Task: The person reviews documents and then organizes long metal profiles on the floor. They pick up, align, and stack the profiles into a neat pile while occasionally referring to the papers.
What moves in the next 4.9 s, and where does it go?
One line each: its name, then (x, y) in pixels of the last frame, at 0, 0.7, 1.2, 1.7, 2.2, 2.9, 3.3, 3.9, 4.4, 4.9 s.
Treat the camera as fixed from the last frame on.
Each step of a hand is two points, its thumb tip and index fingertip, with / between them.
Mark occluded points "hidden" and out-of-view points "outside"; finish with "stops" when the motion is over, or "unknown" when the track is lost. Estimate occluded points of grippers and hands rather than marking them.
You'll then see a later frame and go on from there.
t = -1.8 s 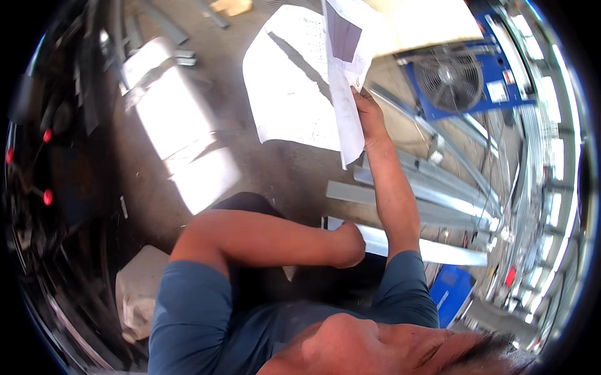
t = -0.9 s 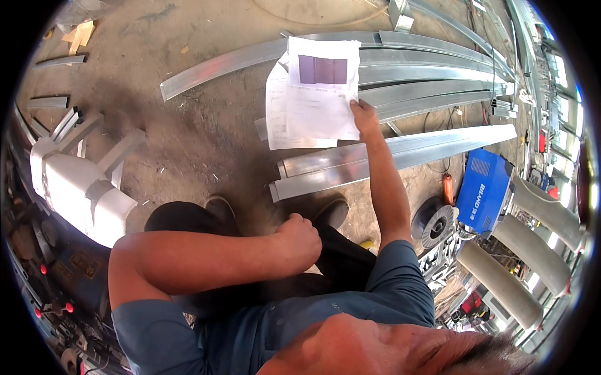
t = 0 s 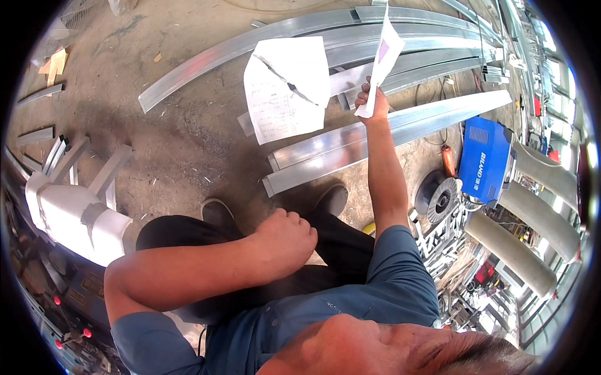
printed sheet with purple picture: (381, 61) (373, 59) (365, 58) (359, 58) (358, 59) (356, 59) (350, 61) (349, 62) (348, 63) (345, 64)
right hand: (372, 82)/(367, 78) (366, 80)/(361, 76) (362, 81)/(352, 75) (359, 82)/(349, 76) (359, 83)/(350, 78) (358, 83)/(348, 78) stops

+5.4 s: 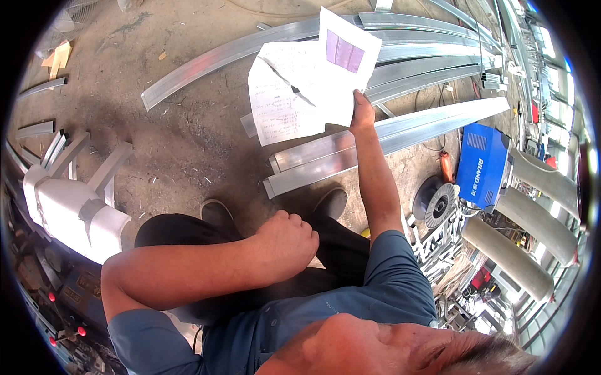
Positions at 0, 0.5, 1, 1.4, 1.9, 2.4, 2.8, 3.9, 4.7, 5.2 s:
printed sheet with purple picture: (345, 69) (348, 70) (321, 80) (349, 71) (343, 71) (344, 72) (340, 73) (340, 73) (261, 100) (186, 129)
torn handwritten sheet: (287, 92) (287, 92) (287, 92) (287, 92) (287, 92) (287, 92) (287, 92) (287, 92) (276, 82) (234, 132)
left hand: (297, 252)/(307, 234) (298, 252)/(306, 236) (299, 251)/(306, 236) (299, 252)/(306, 236) (299, 251)/(305, 236) (298, 252)/(307, 236) (298, 253)/(307, 237) (298, 253)/(305, 238) (289, 258)/(309, 229) (282, 244)/(295, 219)
right hand: (355, 91)/(347, 86) (358, 91)/(349, 86) (349, 93)/(344, 90) (363, 92)/(356, 87) (360, 92)/(353, 88) (360, 92)/(353, 87) (357, 93)/(350, 88) (356, 93)/(349, 89) (261, 122)/(261, 115) (202, 156)/(218, 132)

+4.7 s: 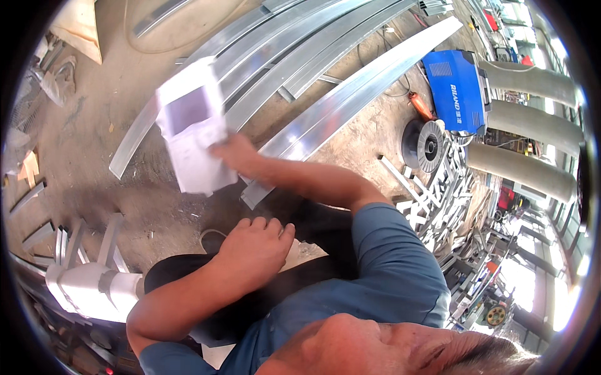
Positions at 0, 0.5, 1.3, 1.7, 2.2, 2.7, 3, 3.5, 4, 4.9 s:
printed sheet with purple picture: (195, 131) (154, 182) (166, 183) stops
torn handwritten sheet: (169, 127) (179, 171) hidden hidden hidden hidden hidden hidden hidden hidden
long silver metal profile: (291, 66) (291, 66) (291, 66) (349, 61) (334, 43) (326, 49) (324, 53) (318, 56) (319, 57) (300, 46)
left hand: (277, 260)/(286, 227) (267, 250)/(271, 223) (219, 159)/(212, 126) (232, 189)/(236, 163) (206, 174)/(218, 165) (211, 168)/(215, 148) (216, 168)/(211, 136) (214, 166)/(208, 145) (211, 171)/(210, 145) (192, 152)/(195, 133)
right hand: (210, 147)/(210, 140) (180, 196)/(186, 170) (325, 128)/(339, 118) (328, 59)/(311, 62) (307, 61)/(304, 70) (294, 78)/(298, 78) (292, 83)/(296, 82) (284, 93)/(288, 88) (276, 101)/(280, 94) (282, 104)/(288, 96)

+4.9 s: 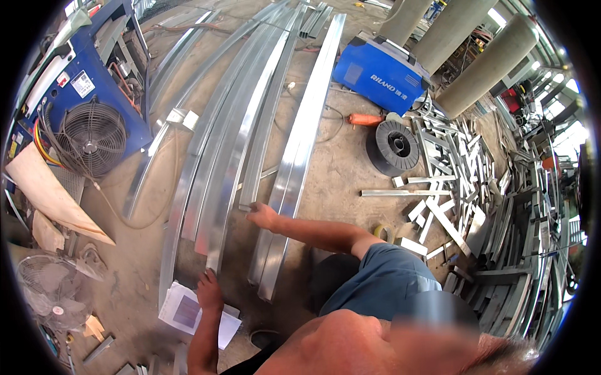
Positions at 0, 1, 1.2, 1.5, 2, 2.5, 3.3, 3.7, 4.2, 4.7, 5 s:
long silver metal profile: (237, 159) (240, 172) stops
long silver metal profile: (220, 150) (220, 150) (220, 150) (220, 150) (216, 161) (223, 150) (221, 142) (234, 126) (240, 116) (230, 125) (241, 126)
left hand: (211, 283)/(205, 269) (220, 292)/(206, 274) (216, 309)/(204, 295) (204, 290)/(198, 285) (204, 238)/(205, 237) (196, 255)/(194, 251) (183, 324)/(183, 324) (179, 341)/(176, 337) (180, 352)/(177, 348) (184, 351)/(181, 347) (189, 341)/(187, 339)
right hand: (247, 216)/(251, 205) (256, 212)/(258, 206) (259, 213)/(261, 207) (258, 215)/(260, 209) (262, 228)/(263, 219) (251, 217)/(252, 209) (214, 194)/(217, 194) (213, 171)/(213, 181) (212, 164)/(210, 170) (211, 172)/(209, 174) (220, 178)/(219, 179)

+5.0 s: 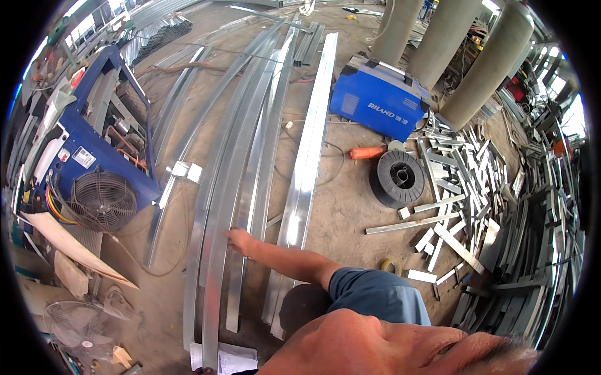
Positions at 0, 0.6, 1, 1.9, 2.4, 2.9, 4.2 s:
long silver metal profile: (224, 202) (212, 240) (213, 229) (220, 208) stops
long silver metal profile: (194, 141) (194, 141) (194, 141) (194, 141) (167, 160) (166, 156) (214, 190)
left hand: outside (215, 369)/(216, 369) (218, 332)/(217, 332) (153, 234)/(146, 232) (158, 219)/(158, 227) (169, 229)/(160, 222) outside
right hand: (218, 240)/(217, 240) (236, 246)/(240, 242) (232, 234)/(237, 215) (216, 223)/(218, 193) (219, 223)/(221, 192) (214, 223)/(216, 193) (273, 214)/(287, 199)

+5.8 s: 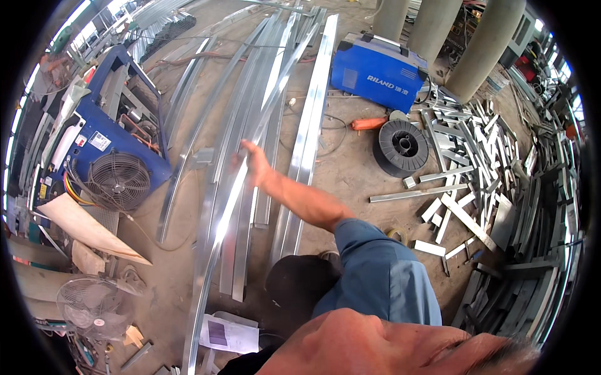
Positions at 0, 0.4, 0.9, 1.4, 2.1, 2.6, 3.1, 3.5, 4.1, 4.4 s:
long silver metal profile: (239, 178) (275, 165) (295, 160) (290, 167) (284, 225) (290, 215) (287, 174) stops
long silver metal profile: (199, 117) (199, 117) (199, 117) (199, 117) (199, 117) (199, 117) (199, 117) (199, 117) (183, 154) (186, 150)
left hand: outside (243, 325)/(233, 318) (280, 287)/(273, 285) (286, 282)/(271, 278) (281, 314)/(266, 302) (281, 295)/(268, 285) (211, 302)/(194, 292) (196, 271)/(181, 261) (170, 238)/(161, 228) (175, 247)/(168, 240)
right hand: (245, 138)/(238, 150) (285, 119)/(280, 123) (292, 142)/(302, 124) (282, 176)/(292, 170) (287, 170)/(294, 162) (291, 152)/(297, 144) (286, 181)/(288, 171) (252, 195)/(253, 172) unknown

